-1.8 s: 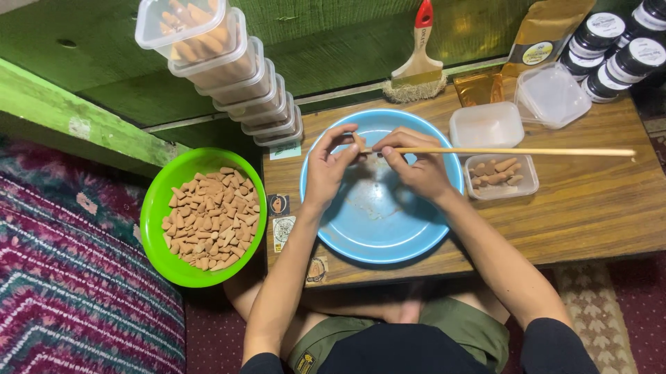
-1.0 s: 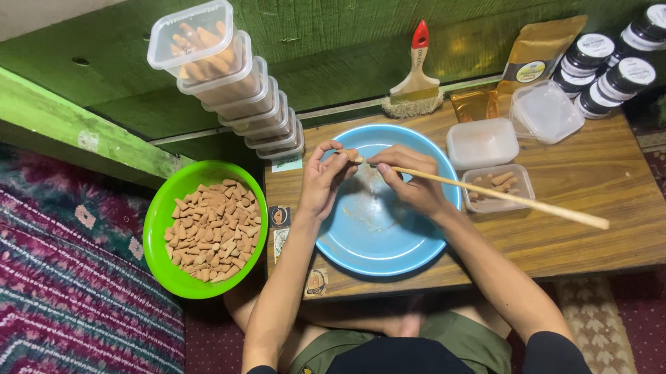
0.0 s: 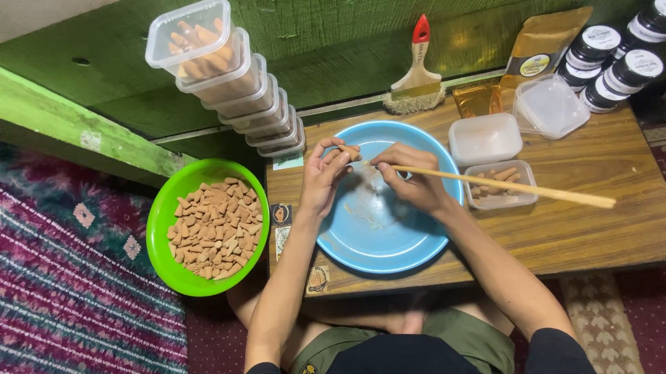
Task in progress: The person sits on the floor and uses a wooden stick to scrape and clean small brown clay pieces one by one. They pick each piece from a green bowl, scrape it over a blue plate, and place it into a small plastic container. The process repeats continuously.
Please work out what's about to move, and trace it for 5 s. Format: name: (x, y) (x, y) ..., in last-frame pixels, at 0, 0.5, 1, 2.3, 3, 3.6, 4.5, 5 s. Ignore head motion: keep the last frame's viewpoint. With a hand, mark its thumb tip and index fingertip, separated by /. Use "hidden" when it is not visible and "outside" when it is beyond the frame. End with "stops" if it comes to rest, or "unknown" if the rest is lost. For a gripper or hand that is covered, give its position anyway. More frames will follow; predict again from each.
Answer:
long thin wooden-handled brush: (487, 182) (492, 157) (492, 153) (500, 165) (493, 165) (496, 166) (500, 150) (500, 142)
small brown clay cone: (351, 152) (360, 155) (361, 155) (365, 162) (361, 159) stops
left hand: (347, 153)/(342, 143) (358, 159)/(355, 139) (359, 160)/(358, 140) (363, 163)/(366, 143) (359, 160)/(362, 140) (361, 162)/(361, 141) (362, 164)/(357, 149) (365, 166)/(355, 150)
right hand: (379, 160)/(372, 165) (378, 157)/(373, 166) (377, 155)/(374, 164) (386, 148)/(379, 154) (382, 150)/(374, 156) (382, 150)/(374, 158) (381, 154)/(374, 164) (384, 154)/(376, 163)

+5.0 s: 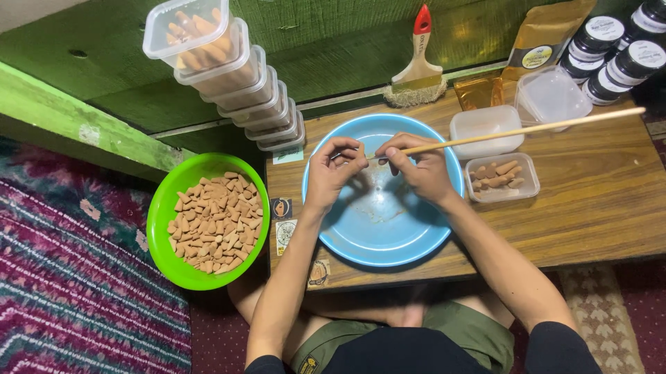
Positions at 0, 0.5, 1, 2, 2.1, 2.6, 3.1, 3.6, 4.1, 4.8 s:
long thin wooden-handled brush: (504, 134) (497, 132) (497, 142) (487, 186) (491, 178) (486, 181) (502, 164) (510, 153) (510, 153) (505, 163)
left hand: (367, 159)/(357, 143) (358, 150)/(353, 137) (356, 148)/(355, 133) (346, 147)/(347, 140) (345, 146)/(347, 140) (347, 147)/(345, 137) (370, 160)/(365, 136) (373, 161)/(366, 137) (373, 161)/(368, 138) (366, 158)/(361, 135)

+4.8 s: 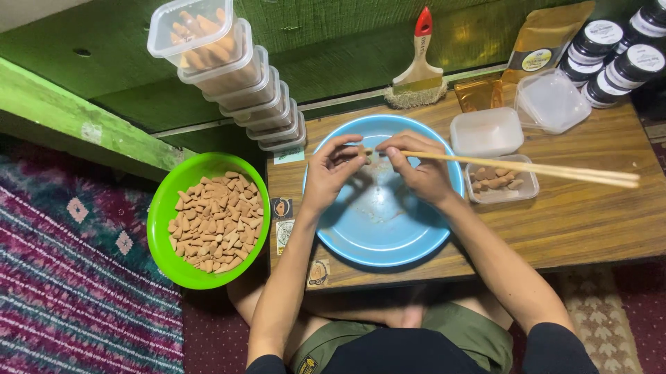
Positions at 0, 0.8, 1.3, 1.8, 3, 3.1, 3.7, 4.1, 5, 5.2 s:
long thin wooden-handled brush: (504, 164) (494, 161) (491, 172) (491, 173) (500, 152) (501, 168) (480, 190) (476, 202) (467, 210) (475, 199)
small brown clay cone: (362, 154) (360, 150) (361, 151) (361, 152) (359, 161) (361, 161) (349, 148) stops
left hand: (365, 158)/(360, 136) (359, 156)/(357, 133) (361, 157)/(359, 133) (358, 153)/(360, 132) (359, 158)/(363, 141) (361, 160)/(366, 141) (340, 146)/(342, 138) (338, 146)/(341, 138) (343, 145)/(343, 138) (345, 146)/(346, 134)
right hand: (387, 145)/(378, 149) (379, 149)/(371, 155) (381, 146)/(373, 152) (382, 145)/(373, 147) (383, 146)/(376, 153) (387, 143)/(377, 147) (372, 158)/(365, 162) stops

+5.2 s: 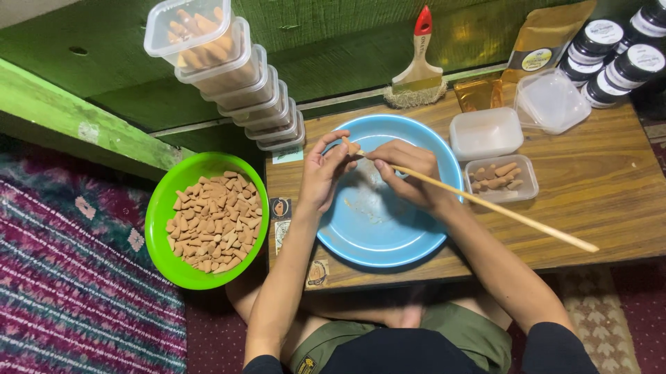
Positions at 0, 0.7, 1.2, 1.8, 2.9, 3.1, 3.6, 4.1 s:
long thin wooden-handled brush: (477, 199) (495, 158) (487, 164) (491, 171) (493, 176) (490, 179) (492, 181) (497, 159)
small brown clay cone: (352, 149) (356, 151) (356, 150) (361, 152) (360, 155) (360, 154) (363, 158) (358, 153)
left hand: (346, 146)/(347, 134) (352, 153)/(354, 133) (352, 151)/(353, 131) (358, 153)/(359, 136) (358, 154)/(361, 139) (357, 153)/(359, 136) (360, 158)/(363, 141) (354, 153)/(354, 134)
right hand: (374, 159)/(365, 161) (379, 151)/(372, 161) (375, 154)/(367, 161) (379, 150)/(369, 153) (382, 147)/(373, 150) (382, 147)/(373, 148) (383, 145)/(374, 147) (379, 150)/(371, 157)

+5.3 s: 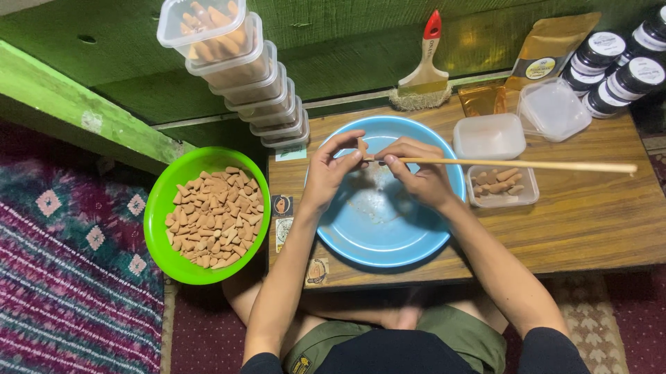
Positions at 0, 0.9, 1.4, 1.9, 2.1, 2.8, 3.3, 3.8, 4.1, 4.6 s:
long thin wooden-handled brush: (499, 163) (504, 168) (501, 165) (501, 165) (495, 181) (497, 164) (494, 179) (490, 198) (493, 183) (504, 171)
left hand: (361, 152)/(361, 131) (364, 155)/(367, 135) (363, 156)/(366, 135) (360, 152)/(365, 134) (365, 154)/(368, 134) (353, 149)/(356, 132) (348, 146)/(350, 139) (347, 147)/(350, 138) (360, 154)/(361, 137) (363, 157)/(360, 141)
right hand: (384, 153)/(376, 160) (389, 145)/(381, 150) (385, 150)/(376, 156) (385, 151)/(376, 156) (389, 145)/(380, 146) (382, 153)/(374, 160) (381, 155)/(372, 159) (386, 150)/(375, 151) (384, 149)/(376, 152) (383, 152)/(375, 159)

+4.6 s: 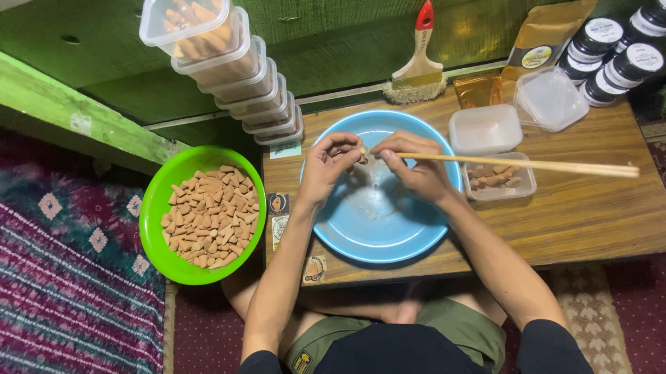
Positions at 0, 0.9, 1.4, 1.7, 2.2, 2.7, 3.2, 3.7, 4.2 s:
long thin wooden-handled brush: (502, 162) (491, 174) (482, 204) (590, 185) outside outside outside (643, 180) (618, 185)
small brown clay cone: (361, 151) (352, 144) (353, 146) (388, 148) hidden hidden hidden hidden hidden
left hand: (360, 152)/(356, 135) (348, 143)/(349, 127) (344, 142)/(344, 133) (383, 146)/(381, 138) (482, 180)/(504, 177) (489, 188)/(482, 185) (475, 188)/(473, 186) (436, 174)/(436, 168) (217, 200)/(220, 196)
right hand: (380, 146)/(372, 153) (376, 150)/(367, 155) (399, 138)/(388, 133) (523, 98)/(489, 123) (650, 97)/(631, 80) (644, 96)/(625, 81) (627, 95)/(606, 80) (587, 106)/(565, 91) (550, 119)/(529, 104)

